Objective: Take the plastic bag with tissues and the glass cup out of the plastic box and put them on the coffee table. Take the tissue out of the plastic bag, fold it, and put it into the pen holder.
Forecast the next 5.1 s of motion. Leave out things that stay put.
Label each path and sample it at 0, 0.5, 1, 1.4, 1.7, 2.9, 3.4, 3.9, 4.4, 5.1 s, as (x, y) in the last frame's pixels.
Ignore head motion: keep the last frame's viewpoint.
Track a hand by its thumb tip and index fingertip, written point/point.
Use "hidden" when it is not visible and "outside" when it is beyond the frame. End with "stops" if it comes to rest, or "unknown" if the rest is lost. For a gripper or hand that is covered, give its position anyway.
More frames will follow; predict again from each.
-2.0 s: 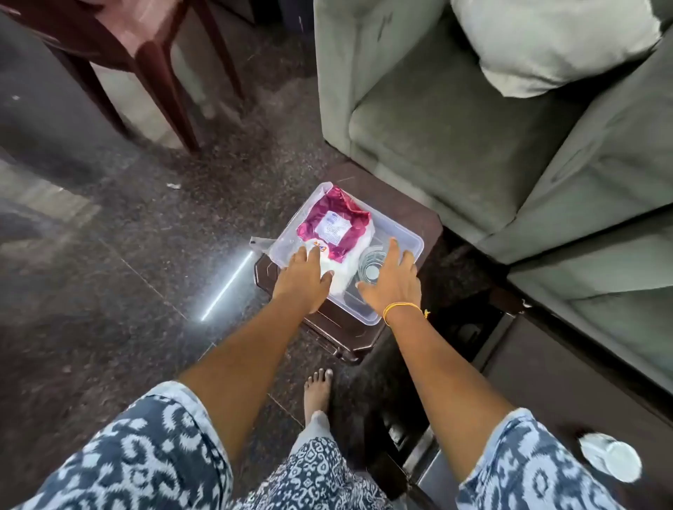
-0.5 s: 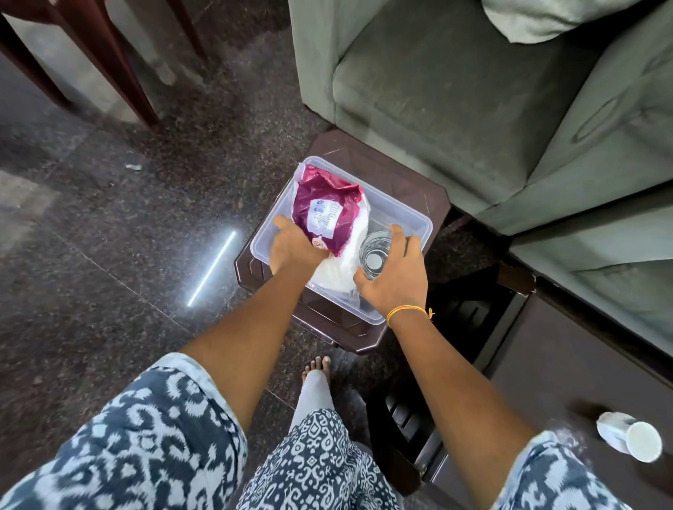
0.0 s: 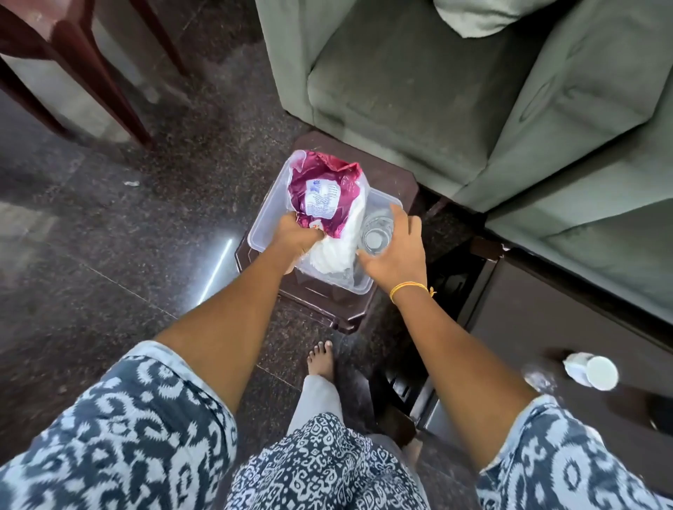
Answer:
pink and clear plastic bag of tissues: (328, 213) (421, 307) (594, 458) (607, 433) (567, 399) (575, 446) (518, 438) (486, 408) (489, 412) (499, 418)
clear glass cup: (376, 234) (490, 333) (672, 501) outside (655, 443) (633, 427) stops
left hand: (327, 235)/(314, 218) (428, 355)/(411, 324) (595, 503)/(565, 458) (611, 469)/(581, 434) (570, 425)/(557, 406) (578, 481)/(555, 447) (514, 447)/(503, 433) (490, 426)/(449, 395) (478, 435)/(488, 396) (498, 440)/(498, 395)
right hand: (357, 251)/(391, 206) (478, 367)/(519, 313) outside (671, 504)/outside (632, 455)/outside (620, 468)/(608, 457) (526, 452)/(527, 439) (509, 417)/(512, 402) (517, 398)/(511, 375) (534, 453)/(539, 455)

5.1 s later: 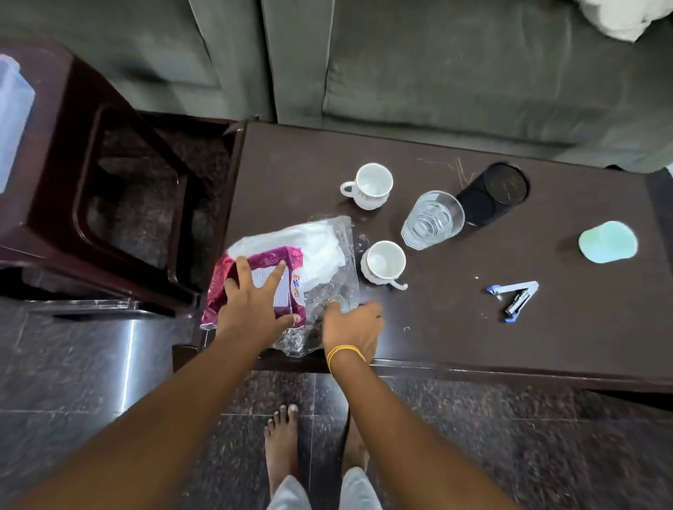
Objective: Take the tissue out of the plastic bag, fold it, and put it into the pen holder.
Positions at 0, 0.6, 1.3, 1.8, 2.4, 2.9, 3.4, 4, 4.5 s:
pink and clear plastic bag of tissues: (284, 282) (266, 276) (266, 269) (260, 264) (267, 263) (267, 258) (270, 259) (277, 260) (276, 260)
white tissue: hidden hidden hidden hidden (332, 241) (335, 238) (332, 228) (323, 231) (327, 248)
left hand: (300, 312)/(279, 259) (309, 316)/(288, 253) (253, 262)/(250, 285) (270, 262)/(276, 250) (285, 275)/(281, 248) (286, 275)/(283, 252) (301, 291)/(289, 255) (259, 256)/(269, 224) (256, 258)/(264, 223)
right hand: (337, 301)/(351, 303) (314, 257)/(320, 257) (290, 259)/(308, 267) (298, 255)/(318, 269) (296, 263)/(316, 270) (307, 261)/(316, 263) (298, 251)/(293, 249) (316, 250)/(328, 249) (316, 261)/(334, 260)

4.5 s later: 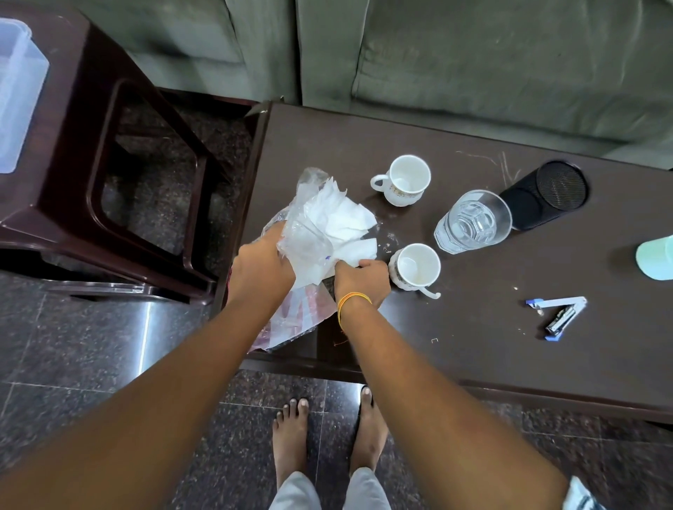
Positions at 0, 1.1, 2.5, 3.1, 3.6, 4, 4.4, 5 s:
pink and clear plastic bag of tissues: (298, 258) (289, 252) (281, 229) stops
white tissue: (352, 247) (377, 227) (480, 179) (562, 167) (574, 170) (584, 166) (574, 150) (577, 130)
left hand: (276, 256)/(286, 218) (284, 274)/(277, 224) (480, 164)/(480, 156) (552, 163)/(558, 158) (521, 129)/(574, 191) (588, 161)/(596, 170) (574, 160)/(569, 120) (560, 139)/(556, 143)
right hand: (341, 261)/(360, 260) (373, 248)/(385, 233) (504, 204)/(505, 184) (578, 197)/(572, 183) (594, 184)/(576, 168) (599, 188)/(587, 164) (595, 167)/(587, 155) (612, 148)/(604, 144)

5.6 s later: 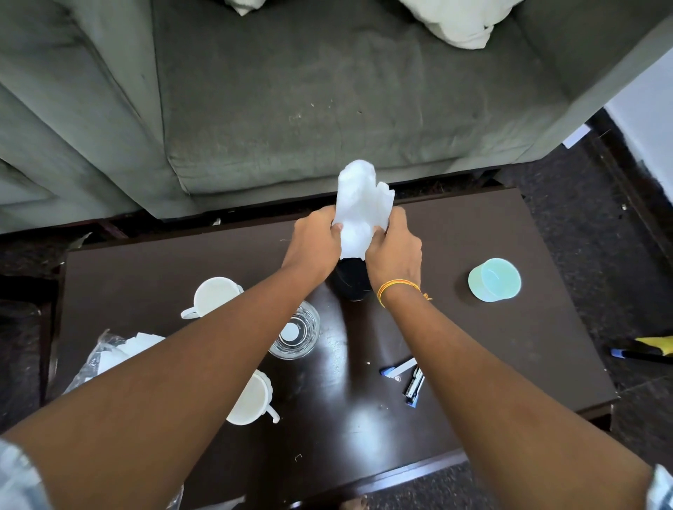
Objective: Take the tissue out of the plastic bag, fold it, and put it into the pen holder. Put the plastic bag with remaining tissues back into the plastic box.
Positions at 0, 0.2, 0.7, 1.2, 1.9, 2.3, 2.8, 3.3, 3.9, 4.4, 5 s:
pink and clear plastic bag of tissues: (110, 360) (110, 360) (110, 360) (110, 360) (110, 360) (110, 360) (110, 360) (167, 415) (180, 407) (183, 406) (126, 436)
white tissue: (361, 208) (366, 205) (378, 211) (358, 250) (357, 252) (353, 259) stops
left hand: (334, 221)/(343, 223) (341, 222)/(352, 226) (357, 227)/(353, 237) (342, 264)/(330, 265) (339, 268)/(323, 242) (314, 302)/(298, 271) (144, 375)/(160, 350) (95, 464)/(91, 420) (67, 442)/(54, 411) (99, 438)/(103, 426) outside/(35, 485)
right hand: (382, 230)/(383, 226) (379, 234)/(380, 226) (394, 234)/(395, 234) (366, 268)/(381, 257) (360, 266)/(390, 237) (326, 290)/(361, 255) (143, 396)/(176, 376) (152, 475)/(184, 437) (112, 457)/(184, 417) (143, 433)/(199, 397) outside/(27, 455)

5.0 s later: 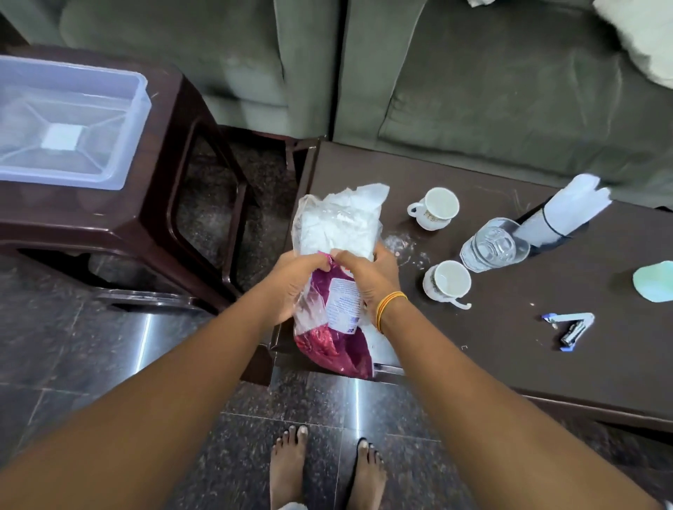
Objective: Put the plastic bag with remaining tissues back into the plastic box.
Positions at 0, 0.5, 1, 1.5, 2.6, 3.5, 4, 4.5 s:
pink and clear plastic bag of tissues: (336, 282) (310, 243) (126, 162) (79, 139) (51, 132) (42, 134) (20, 122) (20, 122)
left hand: (329, 270)/(335, 265) (306, 219)/(305, 234) (76, 129)/(70, 135) (17, 134)/(4, 88) outside outside (63, 129)/(50, 78) (333, 238)/(330, 187)
right hand: (331, 257)/(341, 242) (284, 197)/(290, 183) (87, 135)/(120, 113) (36, 114)/(72, 98) (21, 151)/(18, 92) (11, 113)/(20, 77) (93, 128)/(102, 86) (363, 239)/(379, 201)

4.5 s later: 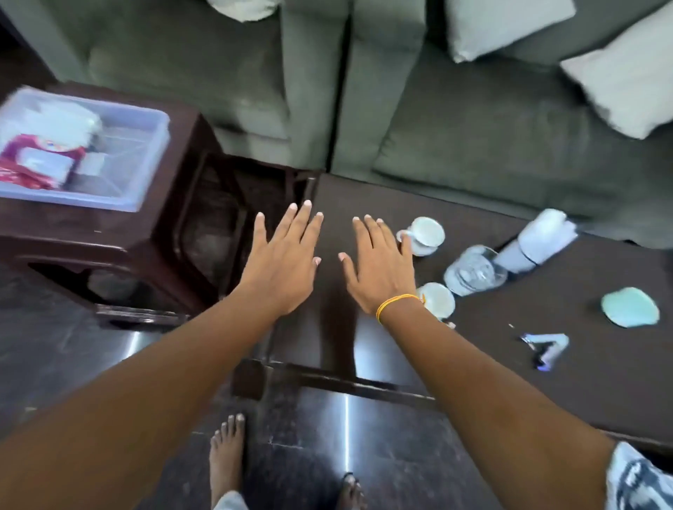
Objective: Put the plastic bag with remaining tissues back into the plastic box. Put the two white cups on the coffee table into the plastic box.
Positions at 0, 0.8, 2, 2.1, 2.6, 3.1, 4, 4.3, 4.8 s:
white cup with handle: (424, 237) (424, 237) (402, 229) (384, 216) (220, 142) (72, 112) (113, 124) stops
white cup with handle: (435, 302) (428, 301) (423, 285) (416, 269) (279, 183) (114, 134) (98, 171) stops
left hand: (324, 257)/(322, 212) (403, 285)/(403, 253) (382, 231)/(387, 240) (367, 220)/(370, 228) (176, 141)/(179, 153) (24, 111)/(29, 123) (74, 117)/(72, 107) (161, 152)/(161, 120) (422, 282)/(415, 237)
right hand: (352, 258)/(366, 225) (425, 313)/(446, 299) (404, 283)/(427, 270) (397, 270)/(420, 256) (232, 181)/(267, 161) (56, 135)/(107, 121) (102, 138)/(125, 124) (185, 182)/(201, 150) (424, 291)/(448, 262)

